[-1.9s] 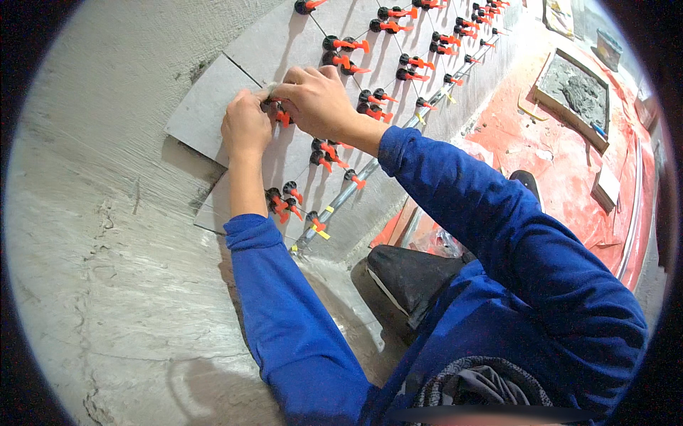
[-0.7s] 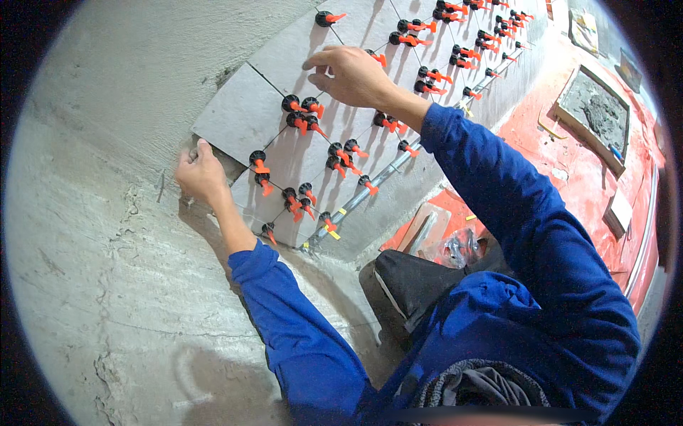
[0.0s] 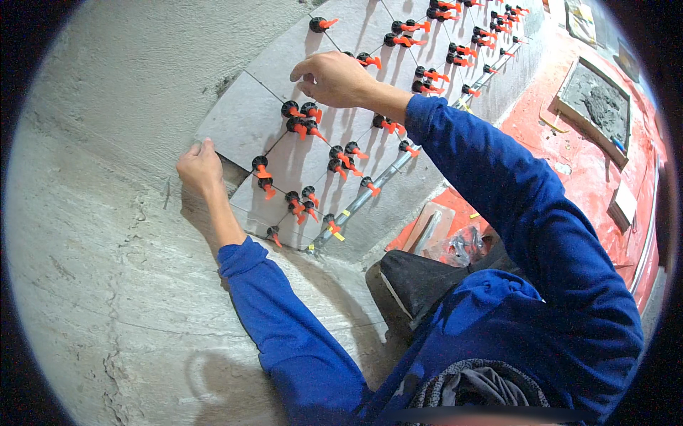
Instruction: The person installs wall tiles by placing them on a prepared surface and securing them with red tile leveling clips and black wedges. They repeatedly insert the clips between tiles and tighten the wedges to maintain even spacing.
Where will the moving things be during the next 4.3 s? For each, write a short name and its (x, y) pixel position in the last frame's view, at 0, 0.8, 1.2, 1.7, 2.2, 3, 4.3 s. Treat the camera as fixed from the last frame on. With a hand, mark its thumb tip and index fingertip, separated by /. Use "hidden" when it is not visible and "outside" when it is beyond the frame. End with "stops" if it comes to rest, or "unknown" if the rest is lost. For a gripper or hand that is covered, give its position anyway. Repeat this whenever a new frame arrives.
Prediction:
left hand: (208, 139)/(202, 147) (216, 141)/(212, 150) (220, 144)/(213, 145) (213, 150)/(205, 147) (183, 155)/(178, 159) (242, 148)/(231, 137) (261, 156)/(252, 148)
right hand: (306, 86)/(295, 78) (350, 111)/(344, 106) (348, 133)/(342, 128) (432, 147)/(428, 141) (490, 208)/(489, 205) (450, 265)/(442, 254) (452, 264)/(452, 260)

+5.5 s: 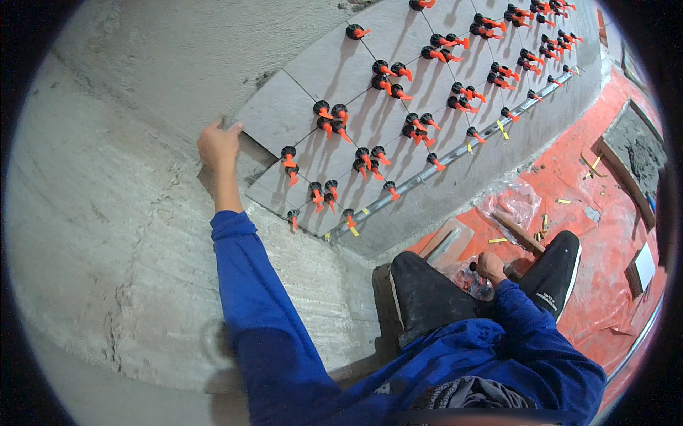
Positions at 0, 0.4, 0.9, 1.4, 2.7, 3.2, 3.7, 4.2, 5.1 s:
black and red tile leveling clip: (475, 266) (453, 151) (397, 145) (380, 160) (309, 73) (299, 71) (303, 77) (298, 75) (298, 85)
left hand: (239, 122)/(221, 120) (371, 135)/(358, 113) (396, 152)/(392, 132) (384, 167)/(382, 139) (300, 124)/(294, 115) (303, 124)/(297, 114) (307, 125)/(300, 116) (301, 90)/(291, 82) (301, 85)/(300, 79)
right hand: (478, 264)/(482, 262) (465, 162)/(462, 162) (413, 163)/(413, 139) (393, 174)/(392, 160) (314, 77)/(324, 72) (301, 73)/(313, 69) (313, 85)/(314, 74) (305, 82)/(308, 72) (309, 83)/(303, 81)

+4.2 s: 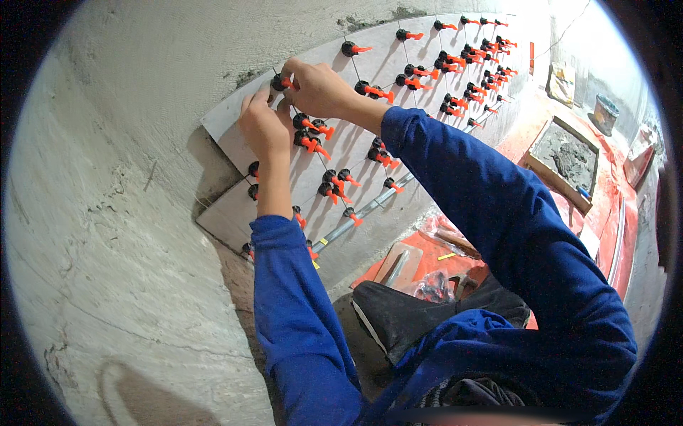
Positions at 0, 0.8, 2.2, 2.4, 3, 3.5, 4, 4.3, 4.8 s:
left hand: (282, 99)/(272, 87) (280, 93)/(280, 87) (282, 93)/(279, 83) (282, 92)/(281, 82) (282, 90)/(278, 79) (280, 90)/(278, 80) (235, 117)/(221, 115) (217, 137)/(200, 132) (218, 136)/(203, 132)

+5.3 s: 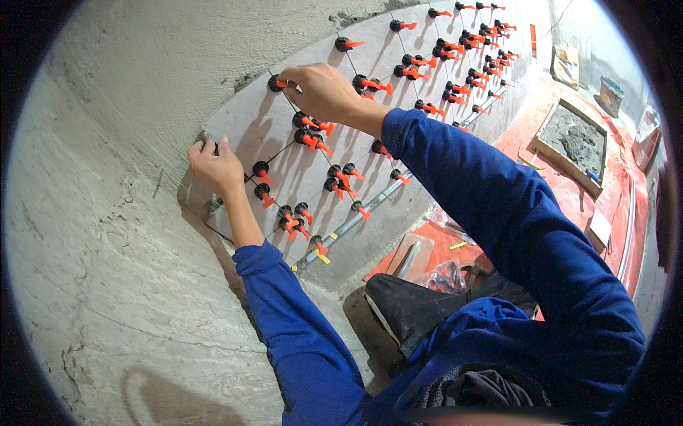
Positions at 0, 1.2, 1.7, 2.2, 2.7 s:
left hand: (223, 137)/(210, 141) (226, 135)/(211, 136) (249, 125)/(229, 117) (280, 91)/(273, 82) (263, 101)/(239, 80)

